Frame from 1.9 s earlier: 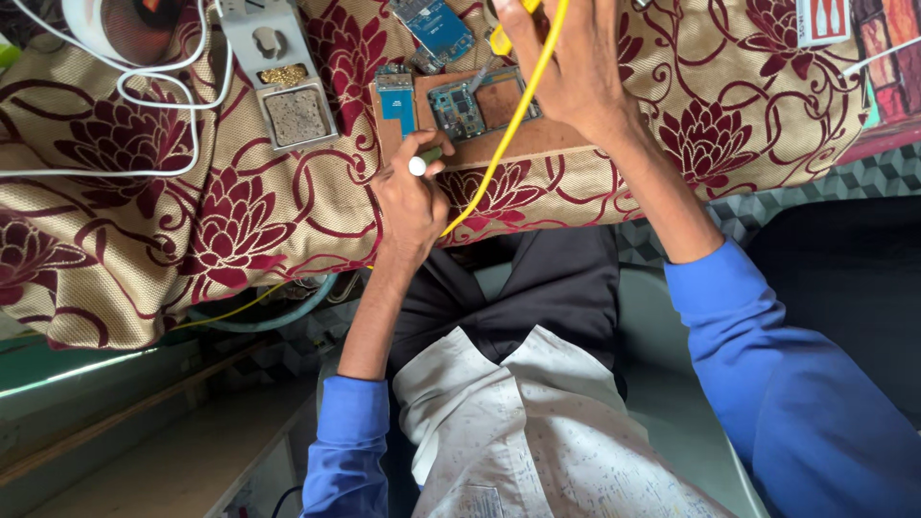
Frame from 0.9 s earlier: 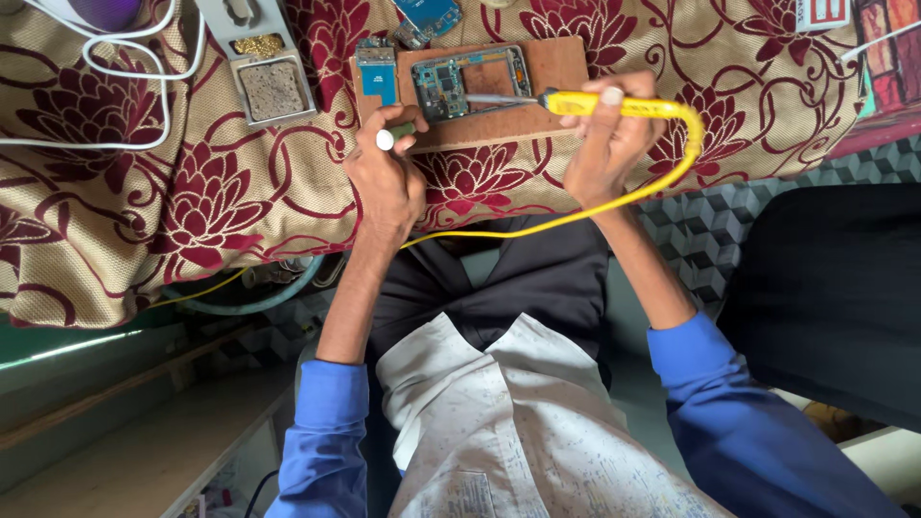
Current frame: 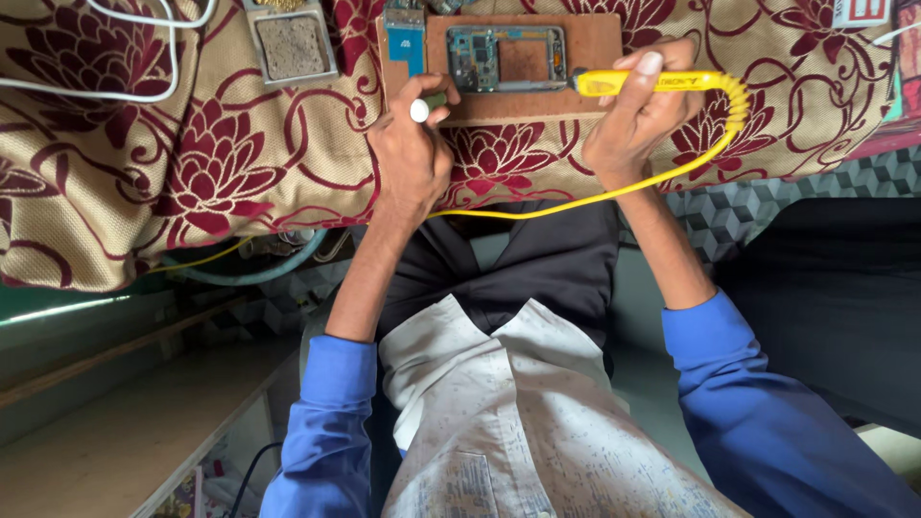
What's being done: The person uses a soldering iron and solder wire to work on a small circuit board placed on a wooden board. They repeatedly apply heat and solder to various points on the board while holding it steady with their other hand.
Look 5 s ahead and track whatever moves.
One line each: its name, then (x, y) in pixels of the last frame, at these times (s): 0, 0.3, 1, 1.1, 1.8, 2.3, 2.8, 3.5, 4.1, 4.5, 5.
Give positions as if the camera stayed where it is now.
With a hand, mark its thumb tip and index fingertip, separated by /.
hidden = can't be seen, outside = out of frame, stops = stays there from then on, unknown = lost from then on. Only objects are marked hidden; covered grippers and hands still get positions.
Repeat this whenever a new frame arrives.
yellow soldering iron: (604, 82) (604, 80) (598, 74) (598, 72) (579, 43) (590, 31) (690, 72) outside (664, 14) (678, 105) (638, 96)
green screwdriver with white cap: (427, 105) (428, 105) (431, 106) (431, 107) (434, 108) (430, 118) (436, 124) stops
left hand: (429, 108)/(434, 77) (434, 102)/(435, 78) (433, 103)/(433, 74) (432, 106)/(434, 74) (432, 118)/(439, 77) (429, 124)/(434, 88) (432, 125)/(440, 97) (430, 124)/(433, 100) (432, 130)/(436, 98) (431, 119)/(435, 97) (436, 118)/(441, 100)
right hand: (651, 53)/(622, 71) (652, 50)/(624, 70) (642, 41)/(620, 63) (640, 37)/(620, 61) (582, 13)/(604, 40) (574, 3)/(596, 27) (718, 86)/(707, 75) outside (678, 33)/(681, 12) (715, 116)/(704, 94) (674, 97)/(654, 83)

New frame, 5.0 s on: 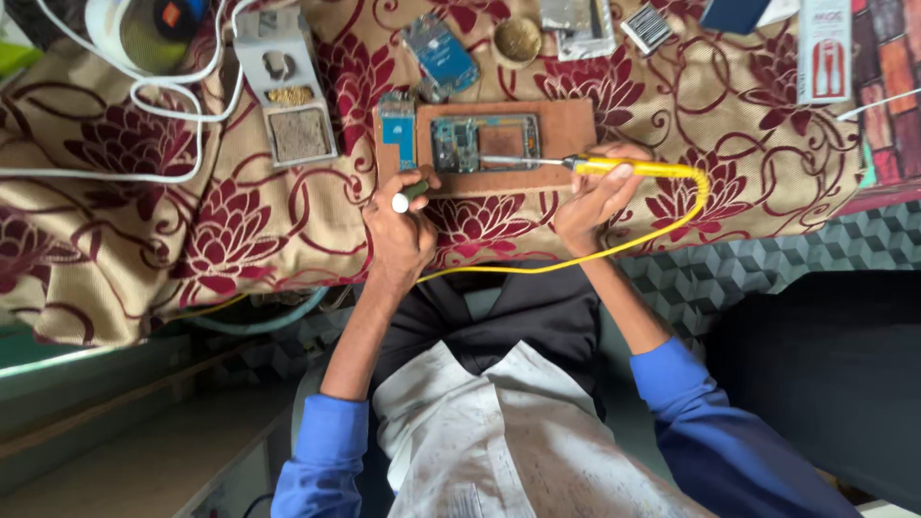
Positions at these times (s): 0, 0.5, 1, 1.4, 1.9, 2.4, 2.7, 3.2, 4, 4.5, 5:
yellow soldering iron: (596, 165) (590, 166) (585, 169) (585, 171) (585, 175) (587, 170) (585, 171) (584, 172) (597, 161) (601, 88) (572, 68)
green screwdriver with white cap: (410, 194) (409, 200) (414, 203) (412, 204) (416, 205) stops
left hand: (411, 190)/(412, 177) (411, 200)/(414, 179) (414, 198)/(416, 182) (414, 196)/(416, 184) (416, 203)/(422, 183) (415, 207)/(423, 186) (417, 201)/(424, 189) (417, 204)/(424, 185) stops
right hand: (626, 167)/(610, 153) (620, 163)/(602, 154) (617, 164)/(600, 156) (616, 165)/(602, 157) (611, 165)/(598, 163) (619, 165)/(605, 158) (616, 165)/(602, 157) (613, 165)/(600, 161) (626, 167)/(613, 149) (613, 97)/(618, 82) (571, 78)/(577, 62)

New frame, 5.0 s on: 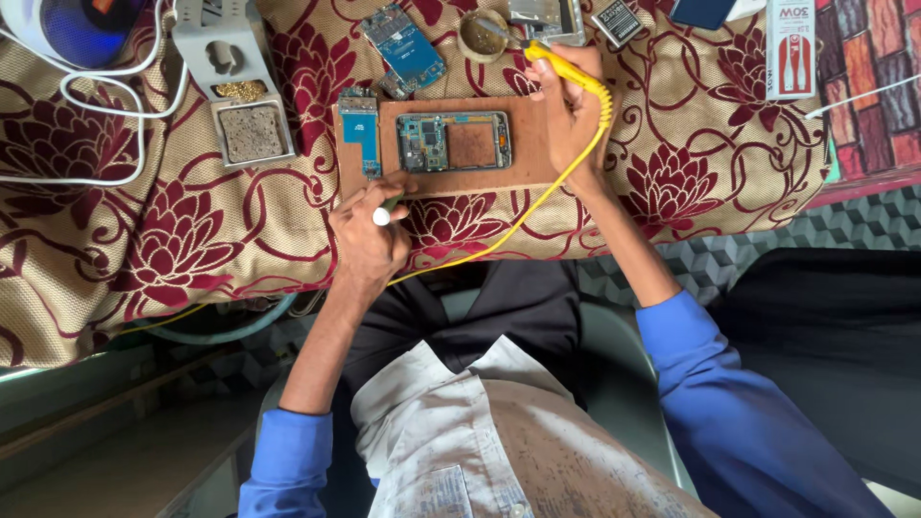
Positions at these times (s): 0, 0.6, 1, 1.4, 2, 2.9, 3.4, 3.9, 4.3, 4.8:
yellow soldering iron: (548, 58) (597, 149) (550, 183) (540, 186) (547, 182) (546, 185) (547, 183) (542, 182) (525, 178) (471, 134)
right hand: (547, 67)/(554, 50) (637, 155)/(615, 137) (580, 186)/(564, 168) (566, 196)/(549, 171) (580, 187)/(558, 173) (580, 185)/(557, 174) (579, 183)/(556, 173) (575, 177)/(554, 171) (547, 165)/(538, 173) (462, 127)/(478, 132)

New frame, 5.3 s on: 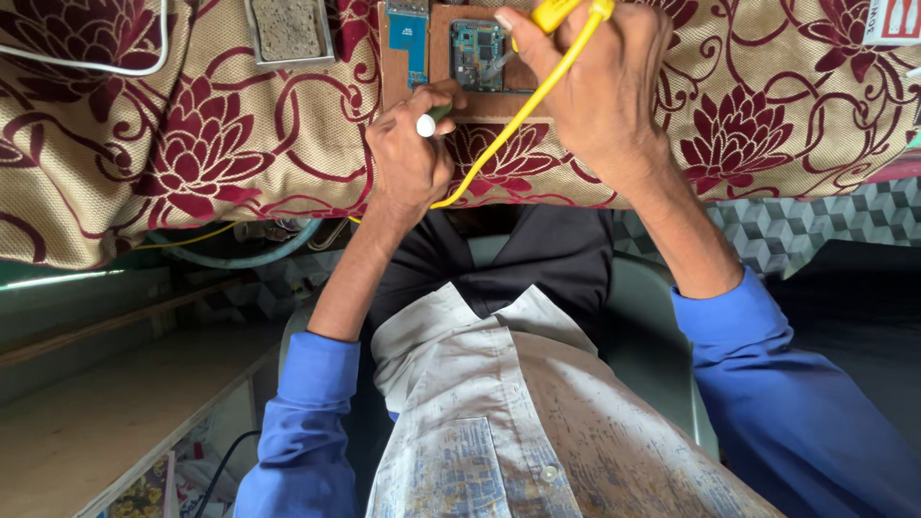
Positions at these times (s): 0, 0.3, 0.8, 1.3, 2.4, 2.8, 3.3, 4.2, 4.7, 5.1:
yellow soldering iron: (544, 20) (549, 17) (569, 23) (586, 25) (703, 8) outside (650, 121) (644, 121) (634, 117) (618, 77)
green screwdriver with white cap: (433, 118) (430, 118) (429, 118) (425, 113) (430, 117) (432, 113) (438, 114) (433, 99) (434, 94) (437, 101)
phone frame with circuit board: (504, 58) (504, 58) (504, 58) (504, 58) (504, 58) (504, 58) (516, 56) (533, 50) (533, 50) (527, 37)
left hand: (440, 111)/(439, 95) (437, 103)/(436, 95) (440, 104)/(439, 99) (436, 97)/(432, 94) (438, 107)/(440, 96) (444, 106)/(443, 96) (448, 104)/(443, 92) (442, 94)/(436, 84) (456, 91)/(435, 81) (463, 97)/(438, 86)
right hand: (515, 30)/(549, 18) (530, 38)/(547, 26) (535, 9)/(570, 0) outside/(599, 12) (706, 27)/outside (706, 26)/outside (682, 148)/(667, 113) (669, 155)/(653, 108) (665, 149)/(648, 106) (649, 112)/(633, 65)

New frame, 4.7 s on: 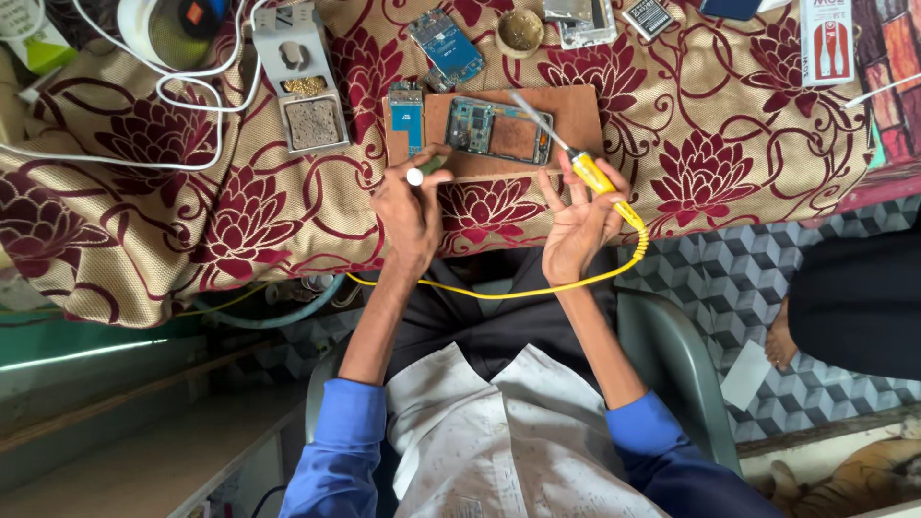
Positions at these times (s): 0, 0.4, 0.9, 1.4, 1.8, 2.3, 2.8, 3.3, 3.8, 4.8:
yellow soldering iron: (590, 173) (571, 144) (588, 146) (567, 133) (543, 146) (532, 149) (536, 150) (541, 147) stops
green screwdriver with white cap: (423, 170) (426, 175) (427, 168) (424, 171) (426, 176) (429, 178) (431, 183) stops
phone frame with circuit board: (499, 131) (492, 121) (481, 121) stops
right hand: (618, 196)/(602, 163) (598, 168)/(583, 133) (583, 152)/(591, 134) (573, 133)/(572, 121) (545, 145)/(543, 135) (534, 150)/(535, 141) (539, 147)/(537, 141) (546, 145)/(542, 138) stops

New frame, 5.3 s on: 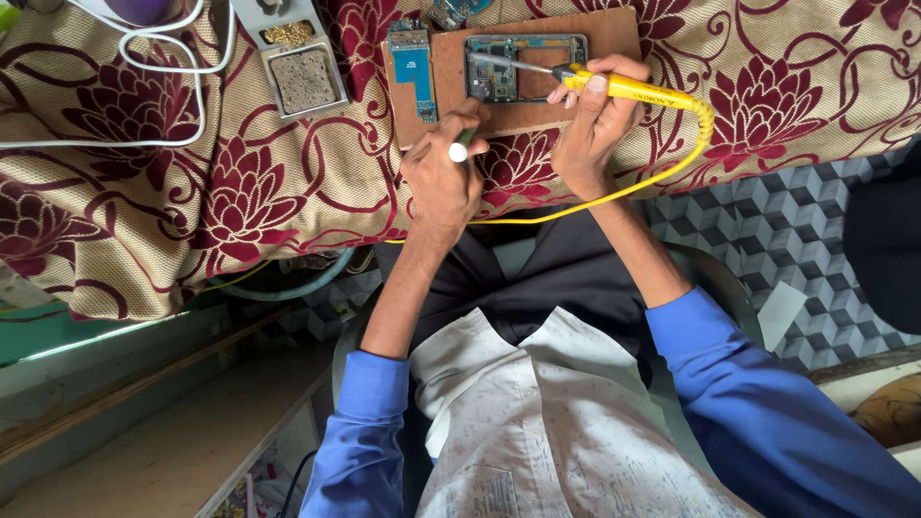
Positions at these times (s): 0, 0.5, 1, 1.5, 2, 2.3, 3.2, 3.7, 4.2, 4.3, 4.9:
green screwdriver with white cap: (463, 144) (463, 151) (467, 150) (467, 151) (471, 153) stops
left hand: (479, 129)/(464, 122) (481, 132)/(465, 128) (477, 136)/(468, 127) (482, 136)/(469, 127) (482, 138)/(474, 129) (477, 147)/(480, 130) stops
right hand: (597, 76)/(588, 69) (597, 72)/(588, 65) (597, 73)/(589, 67) (595, 68)/(589, 63) (615, 68)/(606, 60) (608, 66)/(597, 60) (604, 66)/(592, 63) stops

